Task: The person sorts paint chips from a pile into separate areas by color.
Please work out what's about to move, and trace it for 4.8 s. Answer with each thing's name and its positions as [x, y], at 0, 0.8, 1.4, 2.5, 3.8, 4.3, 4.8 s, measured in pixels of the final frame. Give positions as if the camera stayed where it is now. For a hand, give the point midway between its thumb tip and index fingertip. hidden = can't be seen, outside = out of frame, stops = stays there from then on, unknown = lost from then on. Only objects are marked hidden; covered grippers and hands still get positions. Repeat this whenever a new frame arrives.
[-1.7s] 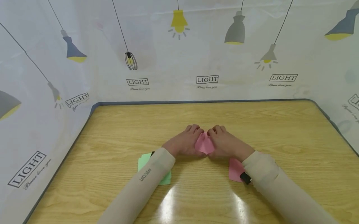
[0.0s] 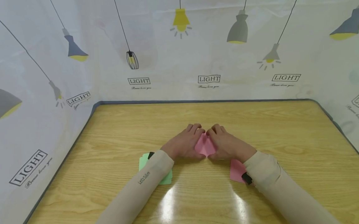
pink paper square: [206, 144] [213, 148] [248, 164] [260, 169] [242, 177] stops
left hand: [204, 142] [210, 145] [232, 163] [244, 169] [208, 148] stops
right hand: [206, 144] [212, 146] [238, 163] [249, 171] [216, 145] [212, 146] [211, 146]

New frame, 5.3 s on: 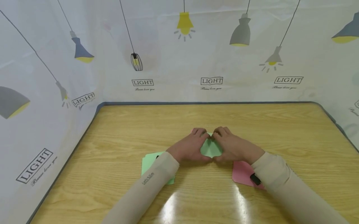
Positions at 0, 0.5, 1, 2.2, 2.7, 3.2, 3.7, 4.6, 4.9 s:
green paper square: [211, 147] [194, 150] [167, 162] [162, 168] [164, 173] stops
pink paper square: [197, 137] [197, 137] [197, 137] [197, 137] [197, 137] [200, 145] [199, 145] [212, 155] [228, 160]
left hand: [210, 147] [193, 149] [169, 160] [163, 164] [185, 141] [201, 144] [201, 144] [211, 149] [221, 153]
right hand: [211, 147] [195, 149] [170, 159] [166, 164] [196, 148] [203, 144] [204, 144] [214, 149] [228, 153]

